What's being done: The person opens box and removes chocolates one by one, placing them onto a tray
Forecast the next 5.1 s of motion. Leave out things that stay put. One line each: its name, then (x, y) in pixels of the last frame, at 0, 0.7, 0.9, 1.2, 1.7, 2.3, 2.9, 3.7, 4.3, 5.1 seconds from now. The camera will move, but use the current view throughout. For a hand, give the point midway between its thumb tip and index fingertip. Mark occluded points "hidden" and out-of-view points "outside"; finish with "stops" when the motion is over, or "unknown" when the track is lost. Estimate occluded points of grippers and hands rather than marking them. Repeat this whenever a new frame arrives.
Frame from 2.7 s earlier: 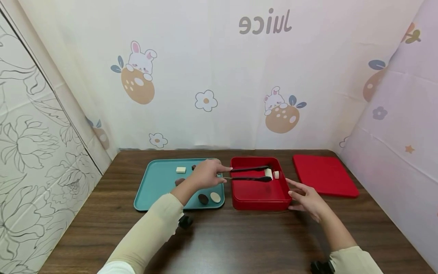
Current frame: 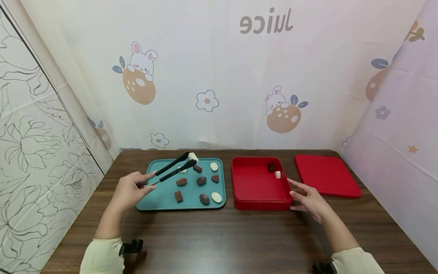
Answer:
black kitchen tongs: (168, 171) (152, 171) (149, 172) (147, 174) (146, 179) (145, 180) (145, 179) (160, 176) (177, 179) (198, 184)
white rectangular chocolate: (193, 158) (175, 156) (172, 158) (170, 160) (166, 167) (164, 168) stops
left hand: (161, 181) (144, 181) (142, 182) (141, 185) (140, 189) (139, 190) (139, 190) (153, 187) (169, 189) (189, 191)

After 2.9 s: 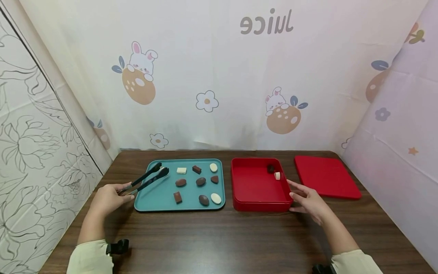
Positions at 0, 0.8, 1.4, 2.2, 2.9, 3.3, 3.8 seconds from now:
black kitchen tongs: (144, 180) (159, 176) (176, 180) (197, 185) (214, 185) (225, 182) (239, 179)
left hand: (137, 191) (152, 188) (169, 190) (189, 192) (207, 190) (217, 186) (230, 180)

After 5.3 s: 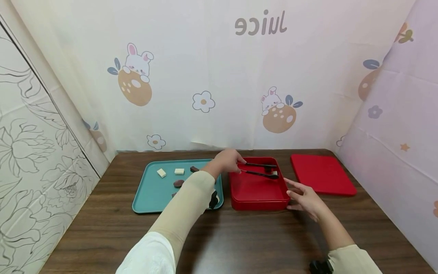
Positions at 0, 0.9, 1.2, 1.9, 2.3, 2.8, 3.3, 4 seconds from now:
black kitchen tongs: (257, 170) (257, 171) (257, 171) (257, 171) (256, 170) (257, 174) (254, 176) (247, 175)
left hand: (250, 169) (250, 171) (250, 172) (250, 171) (250, 172) (250, 173) (247, 174) (238, 174)

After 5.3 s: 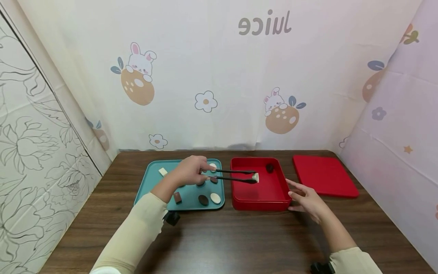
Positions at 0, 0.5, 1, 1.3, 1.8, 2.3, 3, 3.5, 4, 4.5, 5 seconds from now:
black kitchen tongs: (230, 176) (217, 176) (202, 177) (190, 178) (169, 180) (153, 185) (137, 192) (135, 193) (133, 193) (143, 194) (158, 191)
small white chocolate: (255, 177) (244, 176) (231, 175) (220, 174) (200, 173) (182, 175) (166, 184) stops
left hand: (219, 175) (206, 177) (191, 180) (180, 182) (159, 186) (142, 191) (128, 200) (125, 202) (125, 202) (135, 203) (152, 198)

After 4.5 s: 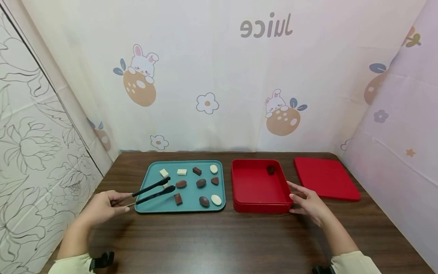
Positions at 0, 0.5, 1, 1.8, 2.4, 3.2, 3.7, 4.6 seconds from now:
black kitchen tongs: (144, 195) (159, 192) (179, 192) (211, 191) (227, 184) (244, 176) (250, 173) (256, 167)
left hand: (136, 204) (153, 199) (172, 199) (204, 197) (221, 188) (238, 179) (244, 174) (250, 168)

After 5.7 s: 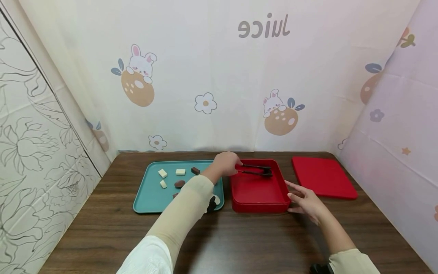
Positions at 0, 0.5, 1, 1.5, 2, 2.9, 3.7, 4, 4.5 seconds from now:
black kitchen tongs: (252, 169) (251, 170) (247, 170) (241, 171) (231, 175) (206, 177) (177, 181) (166, 186) (146, 194)
dark chocolate piece: (267, 171) (269, 172) (267, 172) (264, 171) (256, 174) (233, 172) (205, 175) (196, 180) (177, 186)
left hand: (246, 170) (245, 171) (241, 171) (233, 172) (223, 178) (197, 181) (166, 187) (155, 192) (136, 200)

